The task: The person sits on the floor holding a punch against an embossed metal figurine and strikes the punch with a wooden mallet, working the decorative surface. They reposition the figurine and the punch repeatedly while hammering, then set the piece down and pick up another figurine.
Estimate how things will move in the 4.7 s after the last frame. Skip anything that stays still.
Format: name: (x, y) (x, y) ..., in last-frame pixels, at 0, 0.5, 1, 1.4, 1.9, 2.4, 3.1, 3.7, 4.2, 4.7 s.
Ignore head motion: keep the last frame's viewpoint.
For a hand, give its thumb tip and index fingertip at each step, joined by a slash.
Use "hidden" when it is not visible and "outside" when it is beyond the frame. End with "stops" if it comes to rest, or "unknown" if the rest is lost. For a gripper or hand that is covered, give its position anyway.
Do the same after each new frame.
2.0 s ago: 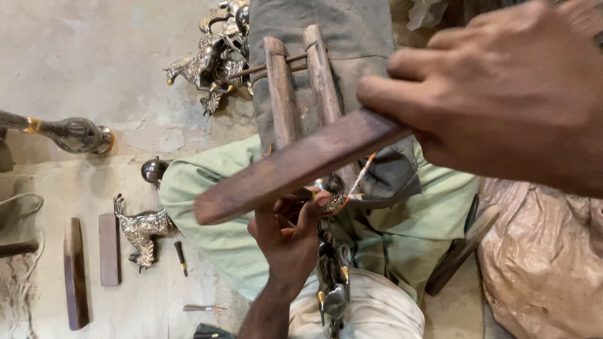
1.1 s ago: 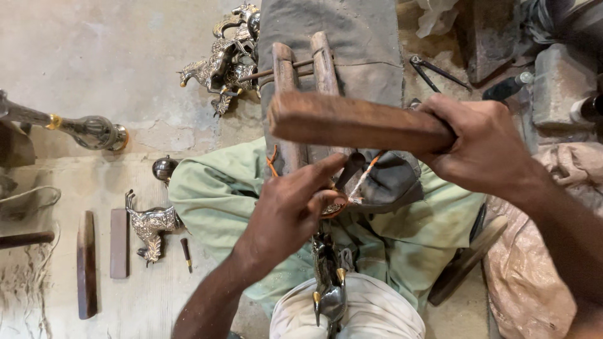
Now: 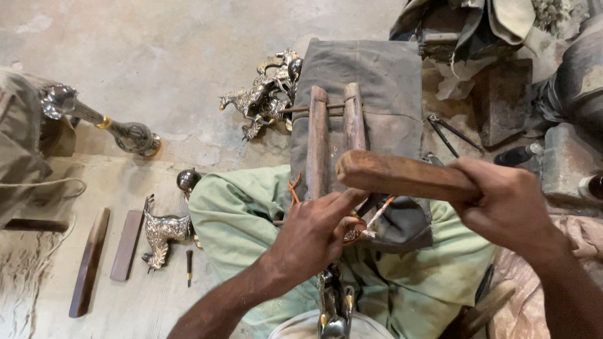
wooden mallet stick: (410, 178) (422, 186) (436, 186) (440, 203) (457, 233) (541, 252) (505, 134) (388, 172) (365, 105) (372, 111)
small dark metal punch: (367, 204) (362, 206) (368, 203) (360, 207) (389, 222) (392, 237) (357, 208) (330, 208) (310, 209) (316, 204)
left hand: (341, 228)/(367, 181) (339, 227)/(371, 183) (337, 225)/(370, 186) (355, 230)/(367, 193) (362, 225)/(402, 212) (360, 233)/(405, 226) (320, 223)/(357, 194) (331, 226)/(321, 210) (327, 223)/(305, 197) (326, 222)/(315, 193)
right hand: (447, 199)/(452, 183) (459, 210)/(456, 179) (461, 216)/(465, 183) (474, 236)/(472, 201) (449, 253)/(467, 239) (480, 230)/(505, 226) (492, 187)/(488, 159) (476, 149)/(437, 125) (460, 144)/(423, 110) (470, 145)/(432, 115)

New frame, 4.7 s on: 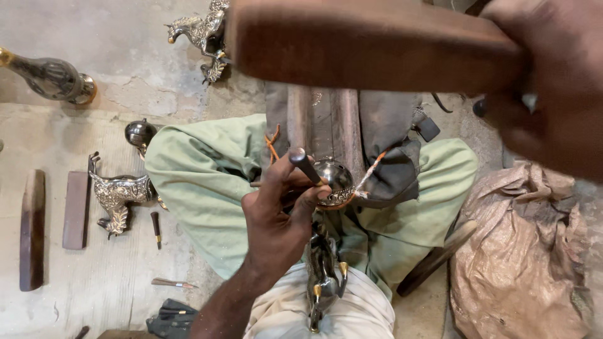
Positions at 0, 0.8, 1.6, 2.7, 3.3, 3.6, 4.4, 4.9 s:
wooden mallet stick: (382, 45) (517, 54) (379, 117) (540, 69) (380, 102) (323, 71) (322, 73) (386, 92)
small dark metal punch: (307, 168) (349, 177) (289, 195) (339, 174) (302, 169) (279, 168) (275, 156) (313, 165)
left hand: (318, 188)/(305, 155) (309, 187)/(354, 162) (313, 193)/(294, 169) (318, 191)/(345, 155) (298, 183)/(299, 164) (303, 188)/(283, 163) (298, 181)/(278, 150) (305, 184)/(311, 152)
right hand: (503, 94)/(464, 53) (489, 126)/(498, 119) (481, 83)/(443, 48) (473, 111)/(487, 107) (456, 95)/(440, 51) (421, 62)/(364, 28) (411, 55)/(360, 18) (455, 79)/(432, 48)

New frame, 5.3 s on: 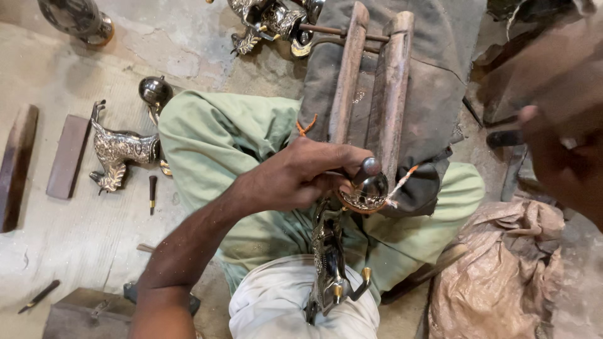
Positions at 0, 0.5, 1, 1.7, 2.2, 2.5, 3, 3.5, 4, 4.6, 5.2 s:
wooden mallet stick: (546, 71) (426, 33) (386, 63) (416, 72) (423, 81) (425, 55) (431, 80) (426, 106) (460, 115) (506, 68) outside
small dark metal punch: (364, 173) (331, 152) (316, 138) (336, 140) (334, 142) (338, 140) (338, 140) (335, 151) (354, 166) (355, 161) (355, 158)
left hand: (346, 186)/(371, 160) (336, 180)/(333, 142) (329, 170)/(319, 128) (337, 173)/(344, 133) (336, 173)/(343, 137) (338, 168)/(346, 132) (338, 168)/(347, 134) (337, 174)/(341, 135) (349, 183)/(371, 149) (349, 185)/(366, 152) (348, 184)/(366, 148)
right hand: (531, 130)/(534, 99) (529, 90)/(484, 42) (494, 61)/(438, 20) (524, 70)/(480, 23) (526, 83)/(492, 34) (515, 78)/(496, 29) (536, 95)/(494, 41) (519, 109)/(509, 76) (521, 128)/(532, 89) (537, 120)/(536, 84) (563, 128)/(553, 99)

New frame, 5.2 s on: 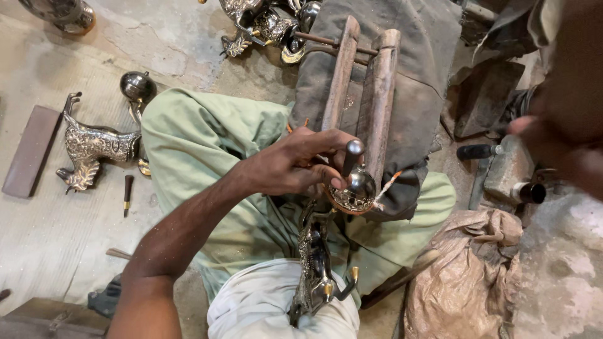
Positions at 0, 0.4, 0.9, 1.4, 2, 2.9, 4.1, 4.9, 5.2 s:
wooden mallet stick: (577, 71) (460, 137) (565, 133) (577, 156) (577, 156) (464, 184) (550, 187) (550, 195) (549, 186)
small dark metal punch: (351, 159) (345, 167) (378, 180) (377, 176) (375, 175) (370, 183) (408, 195) (402, 192) (403, 191)
left hand: (343, 183)/(361, 150) (341, 180)/(354, 162) (356, 191)/(391, 175) (358, 192)/(395, 168) (351, 184)/(392, 169) (358, 190)/(391, 181) (366, 200)/(425, 180) (360, 196)/(417, 182) (359, 193)/(414, 180)
right hand: (528, 141)/(521, 115) (538, 168)/(530, 140) (515, 172)/(526, 148) (531, 165)/(543, 154) (533, 165)/(549, 150) (521, 200)/(537, 171) (496, 204)/(504, 202) (490, 199)/(506, 186) (488, 199)/(508, 181)

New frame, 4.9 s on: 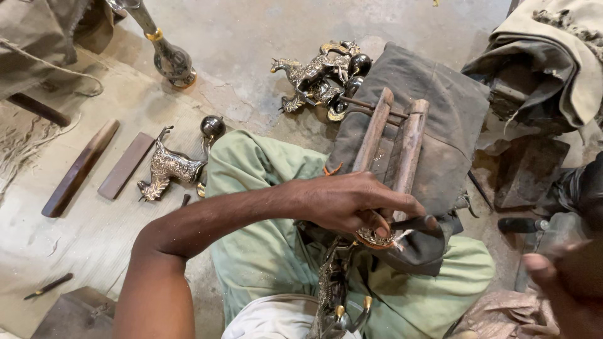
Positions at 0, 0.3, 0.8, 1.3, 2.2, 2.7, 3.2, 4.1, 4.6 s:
wooden mallet stick: (582, 264) (578, 253) (515, 250) (490, 255) (493, 238) (508, 242) (579, 252) (575, 272) (456, 210)
small dark metal punch: (411, 224) (412, 224) (408, 224) (404, 224) (431, 231) (428, 231) (429, 231) (423, 235) (360, 214)
left hand: (375, 225)/(424, 215) (374, 222)/(422, 214) (383, 227)/(423, 220) (388, 227)/(427, 216) (404, 240)/(446, 220) (396, 241)/(440, 222) (402, 240)/(444, 222) (397, 237)/(436, 231) (374, 234)/(363, 196)
right hand: (516, 260)/(534, 249) (514, 259)/(534, 243) (521, 279)/(554, 254) (506, 285)/(539, 261) (509, 234)/(522, 226) (523, 240)/(541, 234) (521, 241)/(545, 234) (522, 246)/(559, 234) (494, 254)/(515, 221)

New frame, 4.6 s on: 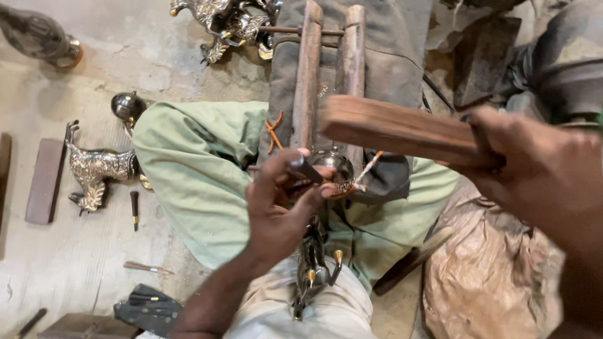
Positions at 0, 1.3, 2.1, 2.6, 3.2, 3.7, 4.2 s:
wooden mallet stick: (413, 132) (320, 166) (305, 172) (337, 163) (304, 180) (293, 183) (221, 137)
small dark metal punch: (307, 171) hidden hidden hidden hidden hidden (294, 183)
left hand: (328, 189)/(304, 151) (314, 196)/(314, 182) (314, 194)/(303, 173) (312, 198)/(302, 182) (311, 196)/(306, 181) (307, 189)/(294, 171) (311, 190)/(309, 176)
right hand: (457, 169)/(474, 128) (427, 124)/(418, 91) (433, 142)/(412, 118) (450, 138)/(439, 111) (419, 153)/(407, 124) (429, 168)/(411, 115) (411, 123)/(398, 72)

